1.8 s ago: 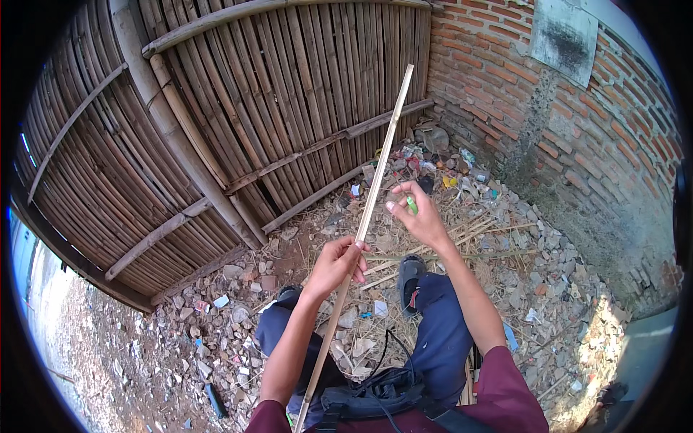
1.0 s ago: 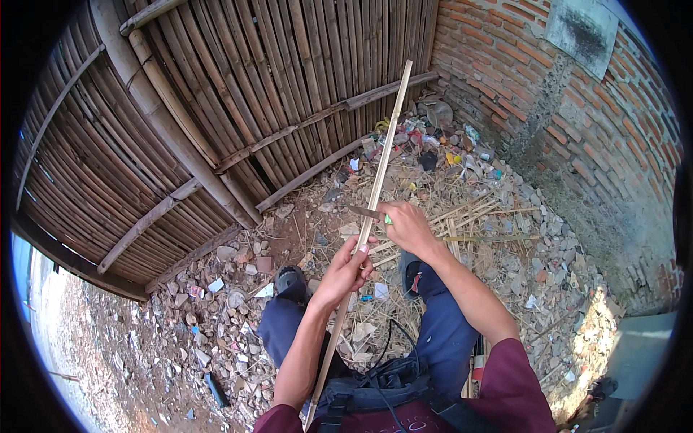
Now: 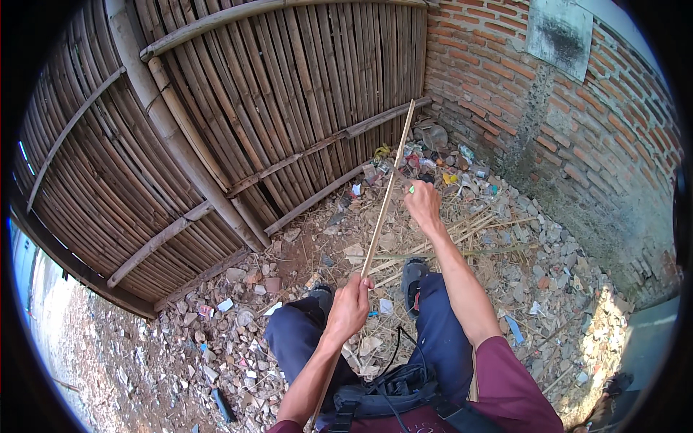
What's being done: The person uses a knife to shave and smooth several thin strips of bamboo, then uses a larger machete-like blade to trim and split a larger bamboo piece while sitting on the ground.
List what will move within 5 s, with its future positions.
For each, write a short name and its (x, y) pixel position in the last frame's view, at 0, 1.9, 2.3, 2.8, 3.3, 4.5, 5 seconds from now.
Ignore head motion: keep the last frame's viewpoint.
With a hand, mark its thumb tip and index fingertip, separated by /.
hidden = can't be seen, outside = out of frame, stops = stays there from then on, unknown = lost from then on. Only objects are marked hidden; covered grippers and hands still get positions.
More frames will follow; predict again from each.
flat narrow bamboo strip: (365, 271) (369, 240) (372, 236) (366, 242) (372, 241) (372, 250) (374, 260)
green-handled knife: (407, 185) (385, 218) (384, 213) (377, 235) (393, 216) (381, 231) (418, 189)
left hand: (364, 279)/(367, 284) (363, 240)/(382, 243) (369, 243)/(382, 246) (368, 249)/(378, 256) (367, 243)/(375, 259) (376, 252)/(376, 264) (376, 270)/(374, 282)
right hand: (411, 192)/(408, 193) (387, 226)/(388, 209) (389, 219)/(390, 208) (386, 237)/(387, 227) (401, 223)/(397, 218) (396, 226)/(395, 223) (419, 200)/(414, 199)

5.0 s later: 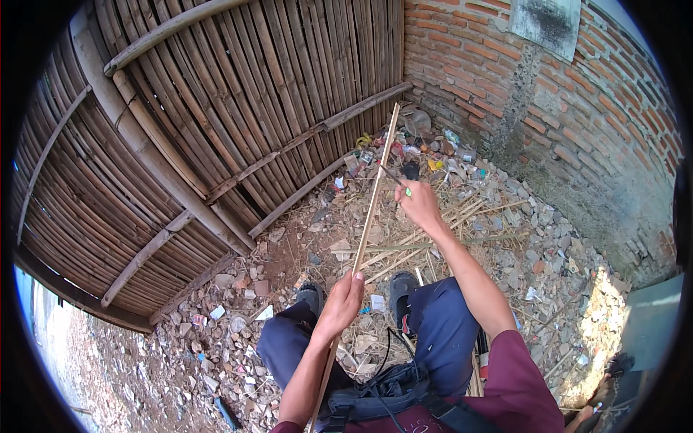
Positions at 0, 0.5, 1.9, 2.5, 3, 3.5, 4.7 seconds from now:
flat narrow bamboo strip: (356, 266) (361, 265) (350, 269) (347, 271) (357, 275) (356, 281) (365, 299)
green-handled knife: (400, 184) (402, 197) (369, 208) (374, 203) (378, 207) (397, 186) (449, 185)
left hand: (359, 276)/(358, 288) (374, 272)/(359, 268) (363, 243)/(357, 264) (358, 249)/(360, 268) (366, 255)/(368, 262) (370, 260)/(367, 268) (369, 304)/(366, 313)
right hand: (402, 197)/(396, 195) (378, 198)/(373, 194) (382, 203)/(385, 207) (387, 205)/(373, 199) (391, 205)/(381, 202) (406, 190)/(400, 190) (446, 187)/(446, 191)

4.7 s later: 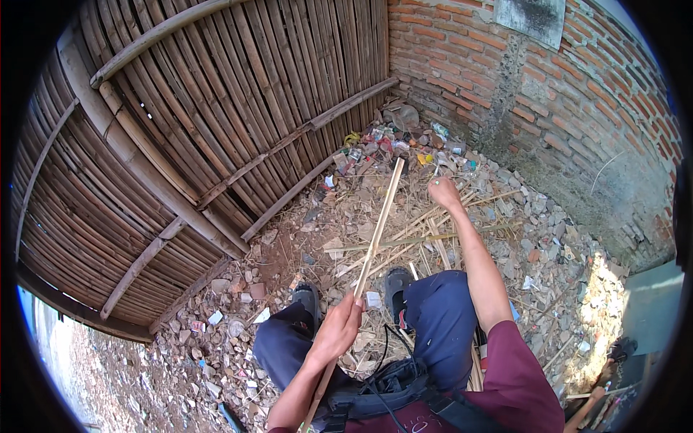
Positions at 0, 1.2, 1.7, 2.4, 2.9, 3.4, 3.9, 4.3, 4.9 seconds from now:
flat narrow bamboo strip: (356, 297) (344, 273) (346, 288) (348, 310) (346, 281) (347, 282) (347, 283) (338, 273) (353, 279)
green-handled knife: (436, 179) (367, 208) (392, 174) (426, 173) (404, 172) (409, 172) (409, 174) (395, 206) (405, 199)
left hand: (360, 302)/(358, 311) (351, 259)/(353, 283) (349, 286)/(349, 310) (351, 311)/(348, 329) (346, 279)/(348, 302) (346, 281)/(352, 294) (354, 280)/(365, 289) (344, 271)/(352, 273) (355, 277)/(374, 292)
right hand: (433, 181)/(434, 185) (375, 201)/(372, 204) (403, 177)/(393, 175) (425, 173)/(426, 177) (380, 180)/(370, 182) (382, 183)/(373, 183) (382, 181)/(373, 184) (381, 208)/(375, 206) (389, 212)/(378, 208)

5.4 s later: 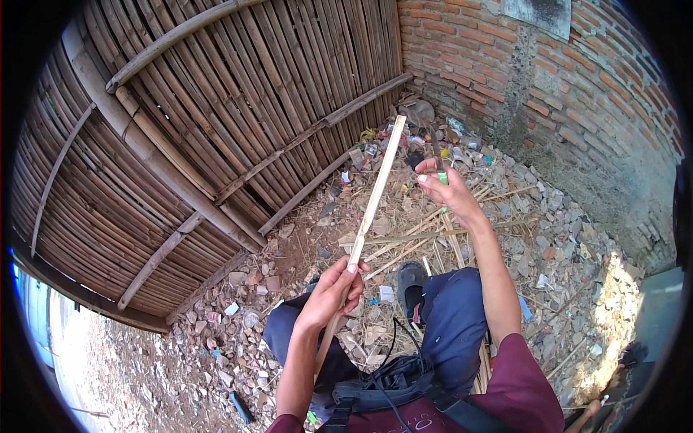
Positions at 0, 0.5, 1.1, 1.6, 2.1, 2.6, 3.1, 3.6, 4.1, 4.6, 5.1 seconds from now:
flat narrow bamboo strip: (352, 266) (340, 275) (355, 270) (355, 267) (355, 266) (349, 267) (324, 301) (238, 297) (276, 222) (331, 253) (331, 253)
green-handled knife: (441, 171) (430, 182) (392, 220) (379, 229) (368, 232) (365, 222) (449, 191) hidden hidden hidden hidden
left hand: (354, 264)/(371, 273) (347, 270)/(359, 279) (360, 268)/(363, 257) (356, 264)/(365, 266) (360, 268)/(359, 272) (353, 268)/(353, 275) (326, 297)/(335, 306) (240, 305)/(253, 310) (296, 201)/(290, 203) (328, 241)/(319, 223) (321, 259)/(319, 261)
right hand: (421, 180)/(416, 173) (416, 187)/(411, 177) (394, 226)/(387, 221) (388, 225)/(385, 223) (384, 228)/(383, 228) (385, 214)/(387, 217) (450, 193)/(445, 194) (476, 283)/(473, 285) (474, 332)/(466, 334) (474, 340)/(472, 340) (461, 338)/(466, 334)

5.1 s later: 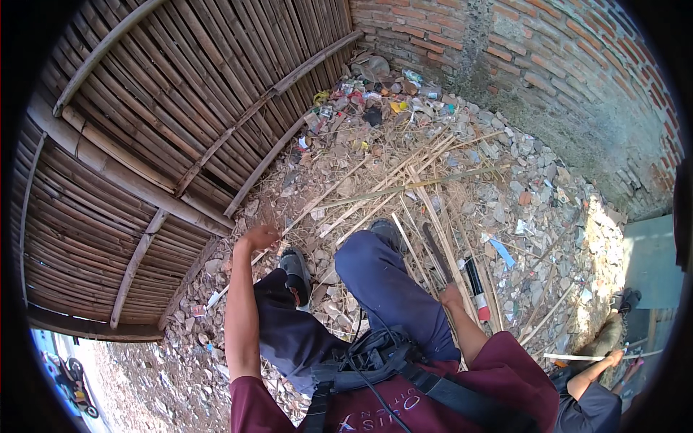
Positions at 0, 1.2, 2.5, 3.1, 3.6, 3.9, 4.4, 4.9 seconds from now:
green-handled knife: hidden hidden (452, 253) hidden hidden hidden (481, 257) (498, 252)
wide split bamboo slat: (459, 279) (459, 279) (459, 279) (461, 278) (456, 274) (458, 276) (480, 265) (500, 264)
right hand: (441, 291)/(445, 286) (425, 286)/(426, 280) (446, 253)/(447, 252) (465, 269)/(468, 272) (456, 277)/(458, 277) (456, 276)/(460, 282) (473, 260)/(476, 261) (493, 255)/(498, 256)

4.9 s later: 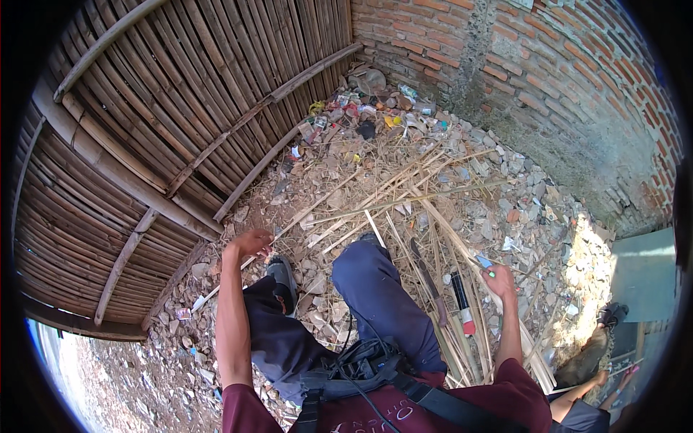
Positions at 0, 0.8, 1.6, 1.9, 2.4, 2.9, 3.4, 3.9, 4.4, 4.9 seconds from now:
green-handled knife: (488, 271) (489, 270) (433, 250) (409, 245) (397, 185) (433, 160) (450, 126) (400, 127) (341, 185) (347, 159)
wide split bamboo slat: (491, 281) (484, 273) (395, 221) (331, 204) (312, 192) (294, 197) (267, 203) (255, 199) (232, 203) (249, 185)
slender bamboo splint: hidden hidden (367, 197) (287, 178) (246, 172) (256, 83) (290, 28) (286, 142) (245, 226) (245, 226)
left hand: (270, 239)/(271, 237) (271, 236)/(273, 240) (319, 208)/(317, 194) (321, 198)/(324, 187) (273, 186)/(275, 179) (239, 187)/(239, 181) (233, 190)/(233, 185) (228, 190)/(229, 185) (203, 200)/(203, 192) (194, 204)/(197, 192)
right hand: (483, 273)/(488, 275) (485, 268)/(489, 270) (422, 246)/(424, 246) (397, 245)/(397, 241) (386, 182)/(382, 172) (417, 158)/(414, 148) (442, 119)/(436, 100) (389, 122)/(385, 112) (324, 206)/(323, 177) (335, 174)/(334, 157)

